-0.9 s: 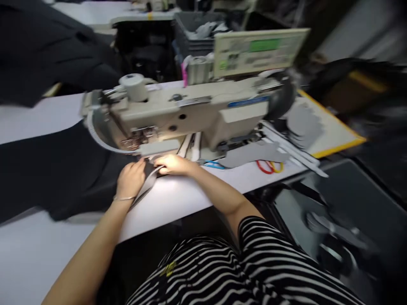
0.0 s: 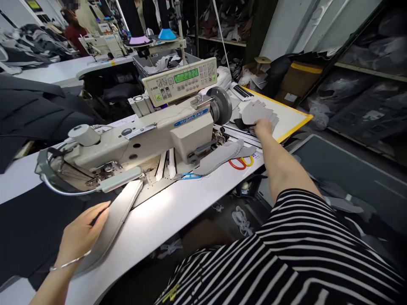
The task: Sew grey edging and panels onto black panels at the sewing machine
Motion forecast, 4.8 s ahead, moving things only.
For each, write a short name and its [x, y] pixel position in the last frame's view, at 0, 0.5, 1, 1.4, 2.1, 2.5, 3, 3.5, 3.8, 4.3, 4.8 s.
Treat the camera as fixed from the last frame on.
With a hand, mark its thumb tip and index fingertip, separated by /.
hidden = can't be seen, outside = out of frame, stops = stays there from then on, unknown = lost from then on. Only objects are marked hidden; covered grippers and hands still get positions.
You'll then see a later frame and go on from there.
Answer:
large black panel with grey edging: [41, 229] [21, 246] outside [6, 232] [18, 225] [16, 226] [16, 223] [16, 224] [10, 225] [12, 220] [20, 204]
small rounded grey fabric piece: [254, 114] [148, 238] [39, 259] [52, 241] [93, 216] [96, 217] [95, 215] [96, 214] [98, 212] [96, 210] [88, 212]
left hand: [108, 211]/[115, 206] [159, 210]/[161, 198] [35, 254]/[32, 233] [77, 241]/[79, 221] [129, 202]/[123, 197] [126, 200]/[128, 195] [127, 194]/[128, 190] [129, 193]/[130, 190] [131, 192]/[133, 190] [131, 194]/[133, 193] [125, 193]/[129, 194]
right hand: [253, 120]/[256, 125] outside/[135, 302] [123, 201]/[111, 200] [139, 196]/[136, 198] [146, 200]/[134, 206] [144, 201]/[133, 205] [144, 200]/[133, 203] [145, 199]/[136, 203] [144, 199]/[135, 205] [141, 200]/[137, 205] [124, 217]/[121, 216]

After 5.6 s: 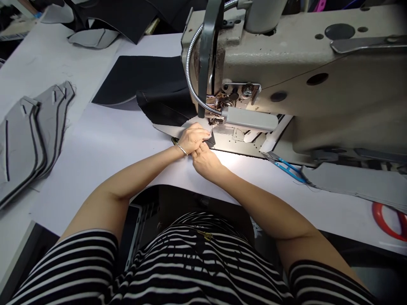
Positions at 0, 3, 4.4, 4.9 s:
large black panel with grey edging: [153, 86] [131, 135] hidden [135, 170]
small rounded grey fabric piece: [181, 130] [180, 124] hidden [196, 170]
left hand: [205, 136]/[210, 139] [124, 198]/[136, 190] unknown
right hand: [194, 157]/[191, 149] [166, 116]/[178, 98] unknown

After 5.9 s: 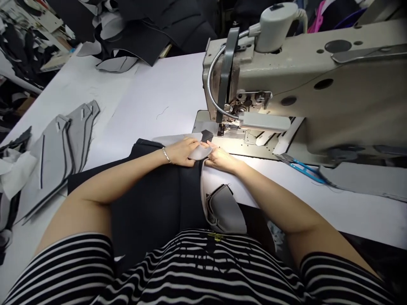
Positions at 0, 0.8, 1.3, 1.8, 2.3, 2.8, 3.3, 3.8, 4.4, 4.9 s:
large black panel with grey edging: [156, 199] [159, 197] [158, 194] [161, 195] [162, 190] [162, 189] [161, 187] [160, 178] [159, 171] [158, 169]
small rounded grey fabric piece: [226, 210] [225, 210] [227, 210] [233, 210] [235, 209] [236, 209] [238, 210] [241, 213] stops
curved grey and black fabric piece: [188, 141] [185, 137] [187, 135] [194, 132] [196, 133] [197, 130] [198, 130] [200, 124] [201, 122] [201, 118]
left hand: [194, 161]/[200, 148] [198, 147]/[204, 147] [203, 146]/[207, 146] [211, 143]/[219, 140] [212, 144]/[218, 142] [220, 138]/[223, 136] [218, 146]/[225, 144] [222, 138]/[225, 137] [218, 139]/[223, 141] [226, 137]/[224, 139]
right hand: [204, 161]/[196, 158] [204, 162]/[203, 163] [208, 160]/[205, 161] [218, 157]/[212, 158] [220, 158]/[212, 158] [223, 154]/[215, 153] [223, 154]/[218, 156] [221, 154]/[215, 154] [221, 154]/[218, 155] [218, 157]/[216, 159]

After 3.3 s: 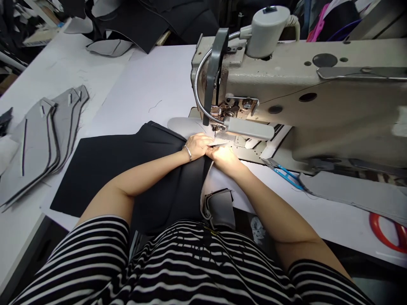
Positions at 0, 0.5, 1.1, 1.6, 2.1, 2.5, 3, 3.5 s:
large black panel with grey edging: [148, 182] [148, 173] [146, 166] [146, 164] [148, 160] [147, 159] [146, 156] [148, 149]
small rounded grey fabric piece: [221, 208] [223, 212] [224, 215] [222, 212] [222, 211] [221, 211] [220, 207] [211, 201]
curved grey and black fabric piece: [189, 128] [191, 122] [192, 119] [193, 116] [195, 118] hidden hidden hidden
left hand: [208, 145]/[215, 144] [212, 137]/[216, 137] [209, 138]/[214, 141] [217, 137]/[215, 138] [211, 137]/[213, 141] [212, 132]/[212, 135] [213, 137]/[212, 139] [209, 136]/[210, 137]
right hand: [212, 154]/[208, 155] [210, 154]/[205, 153] [210, 153]/[208, 154] [207, 156]/[206, 158] [207, 152]/[204, 154] [208, 150]/[206, 150] [206, 147]/[204, 148] [200, 141]/[199, 141]

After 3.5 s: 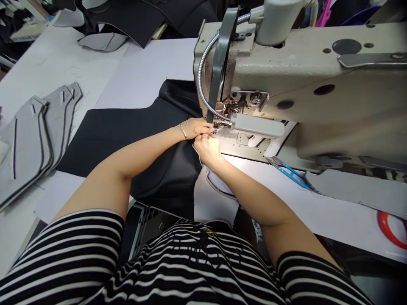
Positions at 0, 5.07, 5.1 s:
grey panel with white strips: [56, 113] [56, 113] [58, 121]
left hand: [211, 133]/[211, 134] [41, 136]/[32, 136] [41, 136]/[32, 136]
right hand: [202, 139]/[200, 139] [159, 138]/[148, 134] [160, 138]/[147, 134]

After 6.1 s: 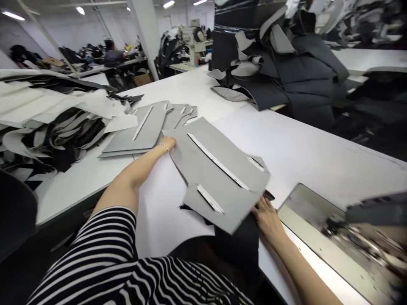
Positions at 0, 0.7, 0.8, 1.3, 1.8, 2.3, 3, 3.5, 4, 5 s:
smaller black panel with grey edging: [234, 247] [242, 240] [251, 251] [274, 296] [277, 301] [279, 303] outside outside outside [274, 302]
grey panel with white strips: [218, 169] [203, 162] [217, 175] [259, 193] [261, 190] [264, 187] [272, 186] [274, 189] [274, 192] [281, 208]
left hand: [175, 145]/[178, 148] [261, 173]/[259, 166] [272, 180]/[273, 175] [285, 241]/[292, 242] [282, 235]/[293, 242] [290, 236]/[299, 239] [312, 245]/[315, 243] [309, 244]/[314, 247] [305, 239]/[310, 242] [300, 249]/[306, 251]
right hand: [256, 208]/[243, 198] [264, 226]/[252, 214] [272, 234]/[259, 223] [286, 253]/[273, 247] [287, 255]/[274, 250] [290, 253]/[280, 253] [311, 261]/[304, 264] [316, 264]/[305, 267] unknown

